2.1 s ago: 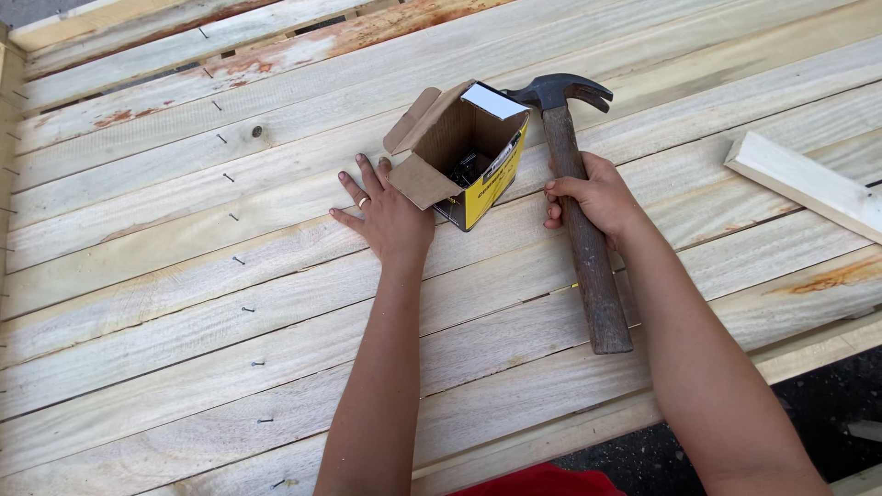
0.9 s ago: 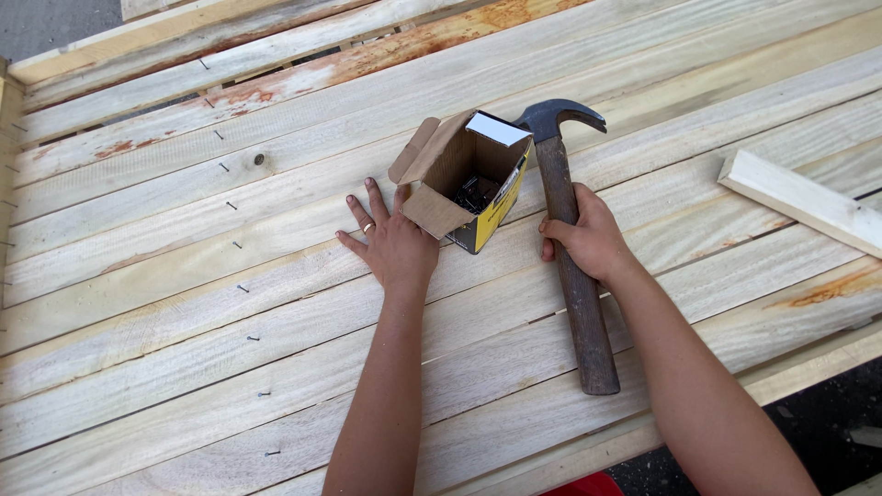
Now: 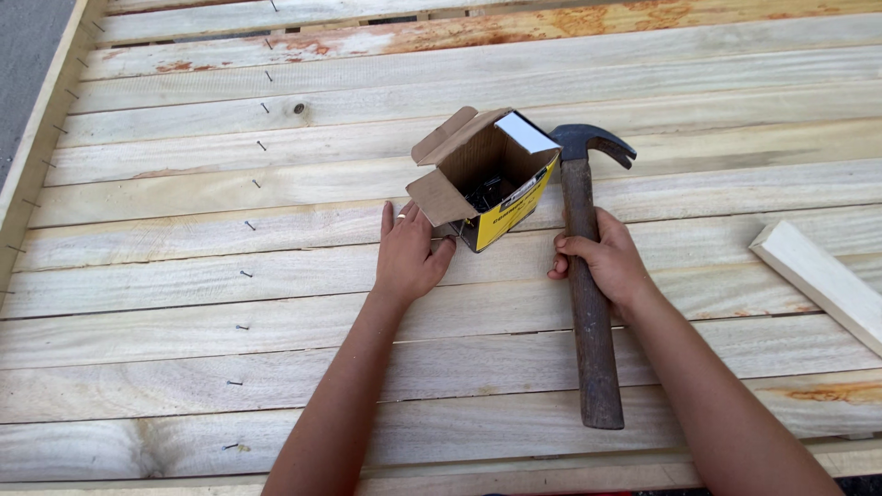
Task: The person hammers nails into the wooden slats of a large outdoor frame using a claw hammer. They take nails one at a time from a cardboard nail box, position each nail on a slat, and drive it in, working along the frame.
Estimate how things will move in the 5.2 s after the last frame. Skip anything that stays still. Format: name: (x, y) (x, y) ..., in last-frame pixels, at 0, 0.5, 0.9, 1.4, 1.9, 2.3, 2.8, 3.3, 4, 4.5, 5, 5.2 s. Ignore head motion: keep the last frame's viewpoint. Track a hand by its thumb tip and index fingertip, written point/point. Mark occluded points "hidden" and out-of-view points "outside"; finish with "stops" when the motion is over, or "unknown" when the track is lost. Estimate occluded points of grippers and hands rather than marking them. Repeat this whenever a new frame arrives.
claw hammer with wooden handle: (584, 262) (579, 256) (574, 252) (568, 254) (567, 251) (568, 256) (568, 256) (568, 259) (733, 312) (676, 434) (696, 473) (701, 478)
yellow and black cardboard nail box: (492, 179) (492, 179) (492, 179) (495, 162) (466, 125) (449, 128) (452, 118) (437, 146) stops
left hand: (451, 238)/(438, 202) (391, 200)/(397, 173) (489, 164)/(496, 172) (490, 161)/(504, 129) (473, 125)/(479, 94) (454, 115)/(453, 87) (457, 89)/(453, 66) (450, 118)/(454, 121) (500, 415)/(501, 415) (524, 431)/(531, 415) (524, 429)/(526, 413) (525, 427)/(521, 406)
right hand: (561, 240)/(564, 225) (553, 237)/(558, 222) (548, 231)/(552, 221) (544, 229)/(549, 219) (544, 226)/(545, 215) (546, 230)/(543, 213) (543, 231)/(542, 214) (544, 233)/(542, 215) (706, 371)/(693, 321) (655, 473)/(667, 436) outside/(685, 452) outside/(685, 452)

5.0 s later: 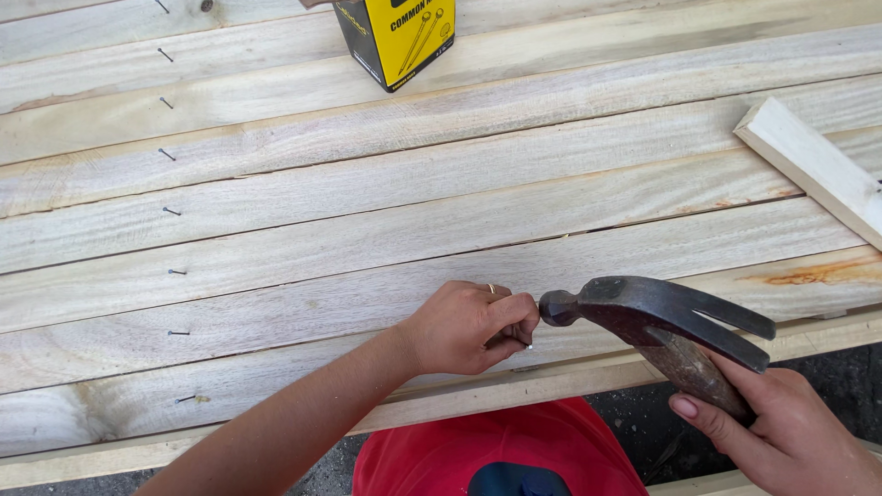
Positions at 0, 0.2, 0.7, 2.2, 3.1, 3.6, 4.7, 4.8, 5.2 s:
claw hammer with wooden handle: (689, 365) (694, 368) (683, 394) (664, 290) (533, 157) (538, 156) (547, 159) stops
yellow and black cardboard nail box: (395, 28) (395, 28) (395, 28) (395, 28) (402, 19) (397, 23) (380, 2) stops
small steel nail: hidden hidden hidden hidden hidden hidden (443, 177) (450, 184) (496, 228)
left hand: (520, 344)/(523, 326) (521, 342)/(517, 320) (520, 342)/(511, 311) (493, 271)/(502, 251) outside outside (448, 179)/(443, 177) (450, 185)/(450, 181) (494, 234)/(496, 228)
right hand: (674, 406)/(677, 348) (675, 408)/(677, 348) (670, 428)/(649, 372) (646, 326)/(672, 317) (521, 172)/(543, 165) (522, 168)/(544, 170) (526, 166)/(547, 155) (527, 167)/(548, 157) (532, 171)/(552, 154)

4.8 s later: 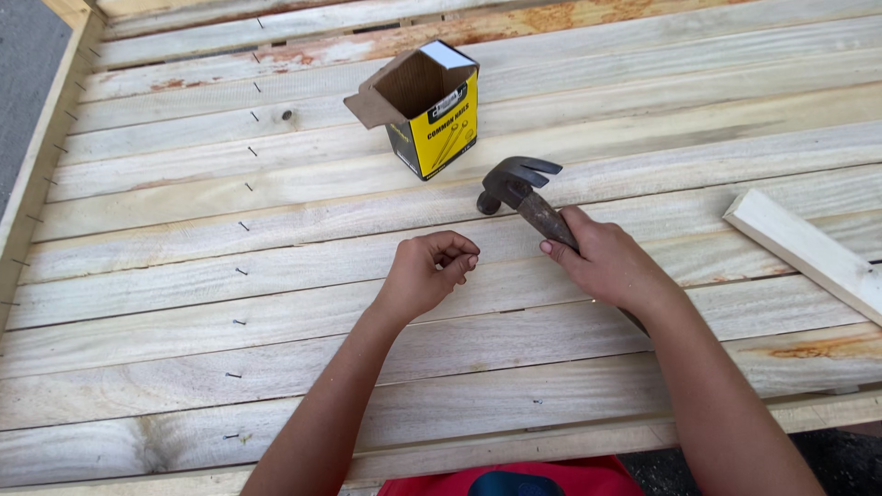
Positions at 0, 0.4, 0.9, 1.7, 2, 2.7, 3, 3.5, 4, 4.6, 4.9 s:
claw hammer with wooden handle: (561, 238) (565, 238) (562, 236) (567, 236) (567, 236) (561, 239) (565, 240) (673, 378) (655, 381) (719, 378) (678, 383)
small steel nail: (474, 258) (514, 297) (511, 315) (523, 336) (523, 338) (526, 340) (523, 343) (524, 334) stops
left hand: (474, 258)/(474, 254) (513, 302)/(515, 297) (514, 325)/(521, 313) (524, 346)/(527, 337) (525, 347)/(529, 338) (523, 345)/(541, 314) (519, 346)/(537, 309) (524, 338)/(508, 300) (493, 298)/(504, 269) (481, 279)/(501, 251) (481, 277)/(503, 250)
right hand: (542, 244)/(562, 236) (546, 248)/(565, 233) (545, 251)/(568, 248) (548, 250)/(572, 244) (549, 251)/(572, 246) (544, 253)/(569, 247) (544, 247)/(568, 242) (669, 416)/(666, 373) (659, 420)/(668, 388) (692, 411)/(700, 356) (667, 419)/(675, 380)

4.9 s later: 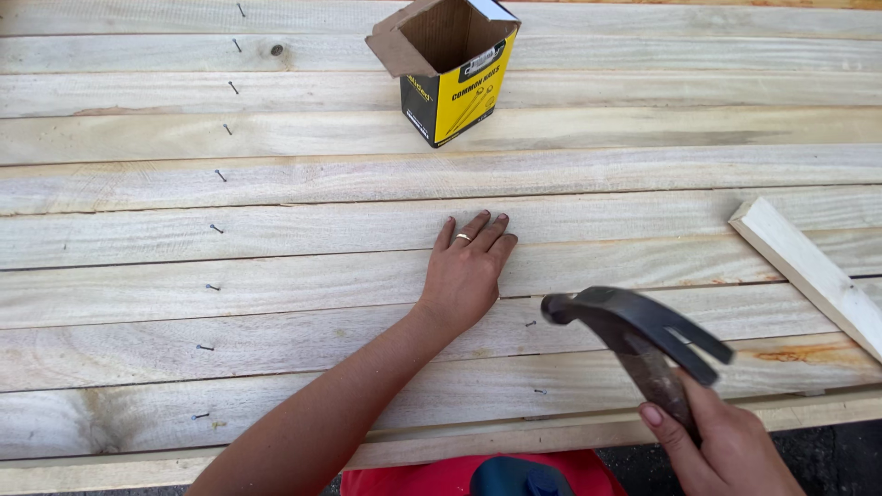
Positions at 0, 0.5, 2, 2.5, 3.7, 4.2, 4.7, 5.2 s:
claw hammer with wooden handle: (661, 379) (650, 285) (566, 198) (564, 196) (576, 207) stops
yellow and black cardboard nail box: (453, 72) (453, 72) (460, 86) (413, 94) (396, 69) stops
left hand: (483, 260)/(508, 235) (484, 258)/(506, 237) (469, 68)/(477, 55) (450, 44)/(441, 43) (514, 276)/(514, 267) (514, 278)/(512, 272) (512, 281)/(511, 277) (511, 283)/(521, 255)
right hand: (650, 413)/(657, 376) (619, 274)/(646, 283) (550, 202)/(572, 212) (548, 200)/(571, 209) (558, 204)/(582, 211) (558, 209)/(580, 220) stops

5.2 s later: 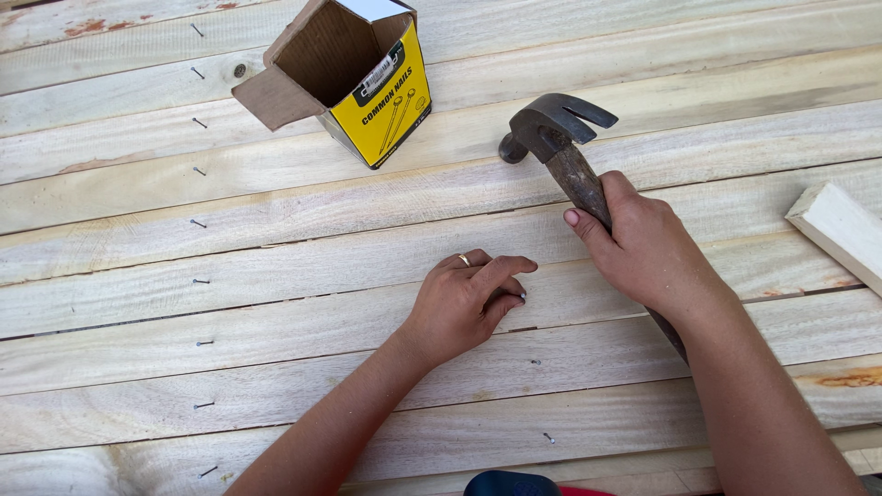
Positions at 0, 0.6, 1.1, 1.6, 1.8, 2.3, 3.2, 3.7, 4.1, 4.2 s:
claw hammer with wooden handle: (593, 207) (703, 346) (646, 333) (656, 326) (658, 333) (599, 212) (564, 184) (565, 183) (573, 192) (572, 191)
yellow and black cardboard nail box: (358, 80) (358, 80) (358, 80) (358, 80) (358, 80) (358, 80) (373, 79) (344, 68) stops
left hand: (520, 300)/(528, 269) (518, 289)/(499, 268) (479, 267)/(478, 243) (466, 250)/(474, 229) (465, 247)/(473, 226) (439, 225)/(454, 220) (391, 44)/(385, 30) (348, 33)/(346, 31) (496, 197)/(498, 185) (495, 214)/(499, 190)
right hand: (569, 213)/(599, 221) (673, 376)/(687, 329) (634, 366)/(662, 341) (637, 351)/(671, 343) (643, 358)/(668, 339) (549, 171)/(580, 175) (537, 170)/(566, 172) (539, 176)/(565, 188) (543, 186)/(571, 190) (544, 188)/(572, 190)

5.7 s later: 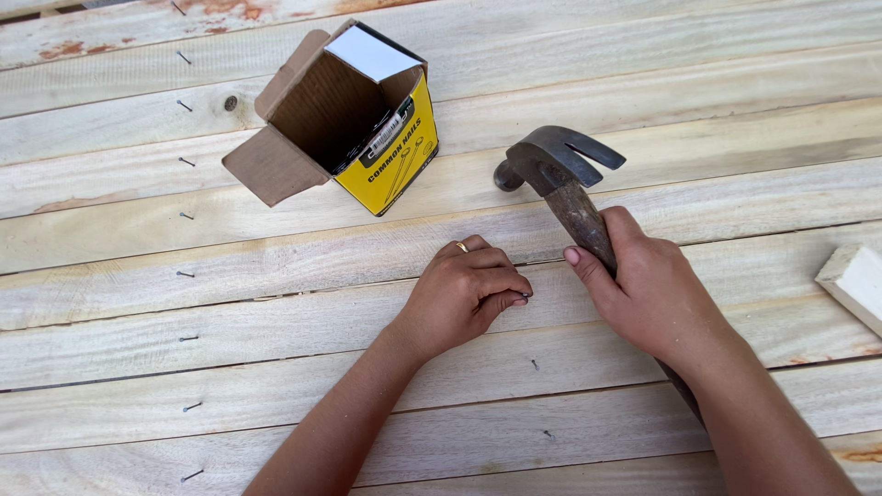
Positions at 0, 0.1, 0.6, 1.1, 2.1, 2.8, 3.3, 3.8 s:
claw hammer with wooden handle: (599, 252) (599, 248) (675, 316) (722, 367) (635, 270) (575, 236) (575, 233) (616, 254)
yellow and black cardboard nail box: (356, 120) (356, 120) (356, 120) (356, 120) (356, 120) (382, 113) (359, 121) (359, 121)
left hand: (525, 306)/(523, 296) (527, 307)/(524, 295) (526, 287)/(526, 279) (524, 283)/(528, 269) (395, 85)/(409, 75) (408, 59)/(396, 23) (357, 98)/(376, 78) (462, 239)/(468, 242)
right hand: (567, 251)/(600, 248) (567, 252)/(597, 244) (647, 314)/(652, 328) (698, 378)/(696, 374) (593, 228)/(610, 262) (541, 202)/(560, 214) (539, 204)/(556, 223) (576, 218)/(591, 236)

